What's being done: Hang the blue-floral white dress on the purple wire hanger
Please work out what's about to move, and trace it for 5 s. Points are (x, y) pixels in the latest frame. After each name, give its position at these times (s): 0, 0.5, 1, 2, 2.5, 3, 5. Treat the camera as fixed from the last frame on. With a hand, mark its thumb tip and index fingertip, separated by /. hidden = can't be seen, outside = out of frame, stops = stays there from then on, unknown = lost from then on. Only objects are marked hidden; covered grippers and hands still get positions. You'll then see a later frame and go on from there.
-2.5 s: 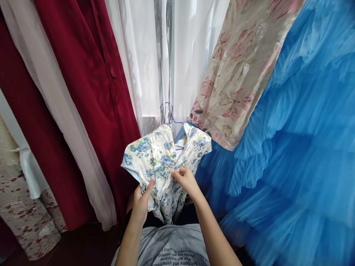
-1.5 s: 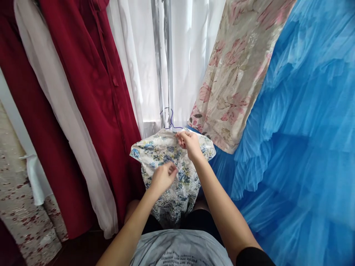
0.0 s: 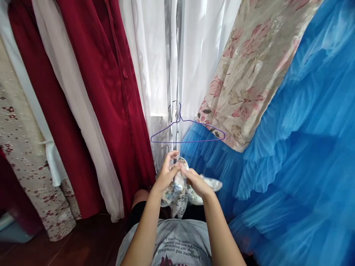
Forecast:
blue-floral white dress: (182, 191) (177, 188) (164, 170) (170, 171) (184, 163) (175, 165) hidden
purple wire hanger: (184, 131) (184, 131) (177, 133) (182, 133) (180, 129) (176, 130) hidden
left hand: (182, 163)/(181, 156) (156, 179)/(151, 174) (141, 147)/(144, 143) (160, 129)/(157, 123) (151, 127)/(150, 134) (145, 129)/(140, 137) unknown
right hand: (181, 167)/(175, 175) (197, 169)/(196, 167) (192, 147)/(188, 144) (199, 149)/(195, 140) unknown

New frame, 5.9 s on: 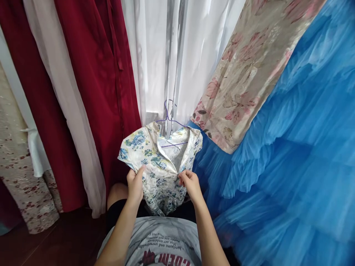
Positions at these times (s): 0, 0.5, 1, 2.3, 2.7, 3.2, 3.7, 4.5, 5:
blue-floral white dress: (162, 167) (163, 163) (161, 161) (162, 153) (158, 146) (168, 166) (172, 180) (180, 172) (161, 163)
purple wire hanger: (168, 133) (166, 132) (165, 132) (166, 123) (162, 125) (155, 129) (166, 128) stops
left hand: (146, 166)/(142, 161) (167, 181)/(164, 174) (163, 184)/(163, 181) (165, 126)/(166, 128) (123, 117)/(123, 119) (137, 160)/(137, 163) unknown
right hand: (181, 174)/(180, 180) (180, 175)/(179, 180) (164, 182)/(164, 186) (167, 132)/(168, 135) (163, 149)/(165, 152) (180, 170)/(180, 176) (166, 187)/(166, 171) (196, 141)/(198, 144) (177, 130)/(176, 131)

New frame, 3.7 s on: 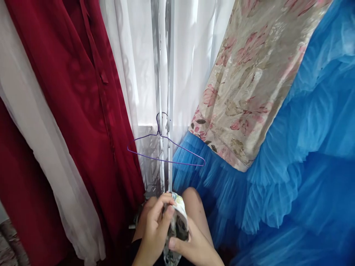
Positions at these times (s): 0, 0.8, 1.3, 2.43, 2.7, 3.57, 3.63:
blue-floral white dress: (175, 224) (185, 209) (159, 196) (167, 182) (165, 184) (111, 233) (109, 236)
purple wire hanger: (163, 148) (163, 148) (163, 148) (160, 142) (160, 143) (101, 184) (100, 190)
right hand: (167, 241)/(167, 209) (201, 162)/(205, 165) (176, 148)/(175, 149) (192, 161)/(183, 167) (211, 154)/(197, 161) (168, 194)/(159, 177) (171, 180)/(166, 162)

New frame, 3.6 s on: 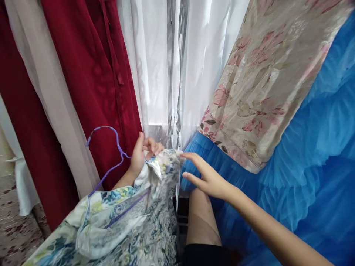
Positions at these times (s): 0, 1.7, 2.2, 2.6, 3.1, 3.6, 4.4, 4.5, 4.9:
blue-floral white dress: (130, 222) (174, 180) (179, 190) (175, 189) (175, 191) (180, 184) (177, 186) (179, 182) (179, 176)
purple wire hanger: (122, 181) (181, 138) (182, 148) (180, 149) (181, 147) (182, 148) (180, 142) (180, 139) (181, 139)
right hand: (184, 177)/(179, 160) (224, 149)/(222, 153) (229, 164)/(232, 157) (180, 201)/(186, 217) (188, 206)/(192, 227) (180, 210)/(181, 230) (187, 156)/(184, 167) (189, 159)/(186, 172) (184, 164)/(183, 176)

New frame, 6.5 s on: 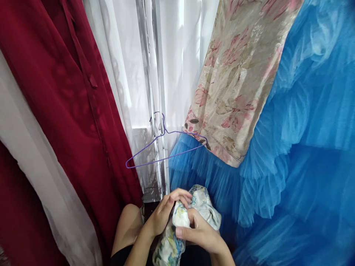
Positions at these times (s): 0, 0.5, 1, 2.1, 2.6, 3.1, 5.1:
blue-floral white dress: (183, 222) (188, 228) (155, 190) (169, 187) (174, 188) (166, 194) (147, 192)
purple wire hanger: (166, 145) (166, 145) (166, 145) (167, 144) (163, 142) (163, 146) (156, 148)
left hand: (176, 193)/(190, 195) (144, 219)/(135, 215) (122, 173)/(123, 170) (136, 153)/(143, 147) (129, 153)/(131, 151) (116, 162)/(119, 162) (123, 205)/(138, 193)
right hand: (176, 230)/(180, 234) (220, 228)/(222, 223) (176, 158)/(179, 160) (199, 159)/(208, 142) (207, 151)/(203, 159) (206, 148)/(195, 155) (167, 216)/(168, 223)

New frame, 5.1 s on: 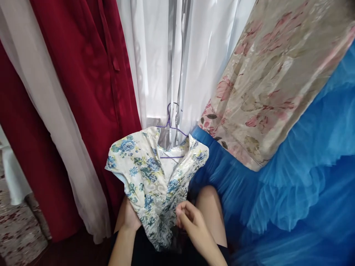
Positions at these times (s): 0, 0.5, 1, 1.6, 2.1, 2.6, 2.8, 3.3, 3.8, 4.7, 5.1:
blue-floral white dress: (157, 181) (161, 177) (163, 171) (167, 177) (168, 173) (172, 186) (172, 198) (186, 229) (194, 189) (173, 168) (167, 176)
purple wire hanger: (169, 140) (171, 140) (170, 142) (171, 133) (170, 133) (159, 139) (160, 137) (169, 140) (169, 140) (167, 133) (167, 133)
left hand: (134, 189)/(148, 180) (154, 194)/(154, 186) (164, 197)/(162, 188) (173, 193)/(171, 195) (155, 132)/(157, 135) (131, 172)/(131, 180) (149, 178)/(153, 180) (188, 205)/(192, 198) (163, 195)/(159, 199) (140, 128)/(143, 124) (139, 126)/(141, 132)
right hand: (176, 207)/(175, 214) (175, 188)/(177, 206) (172, 195)/(168, 209) (173, 132)/(167, 138) (169, 152)/(167, 161) (179, 179)/(175, 188) (189, 191)/(181, 196) (193, 204)/(192, 198) (216, 154)/(218, 156) (190, 141)/(191, 143) (208, 149)/(210, 154)

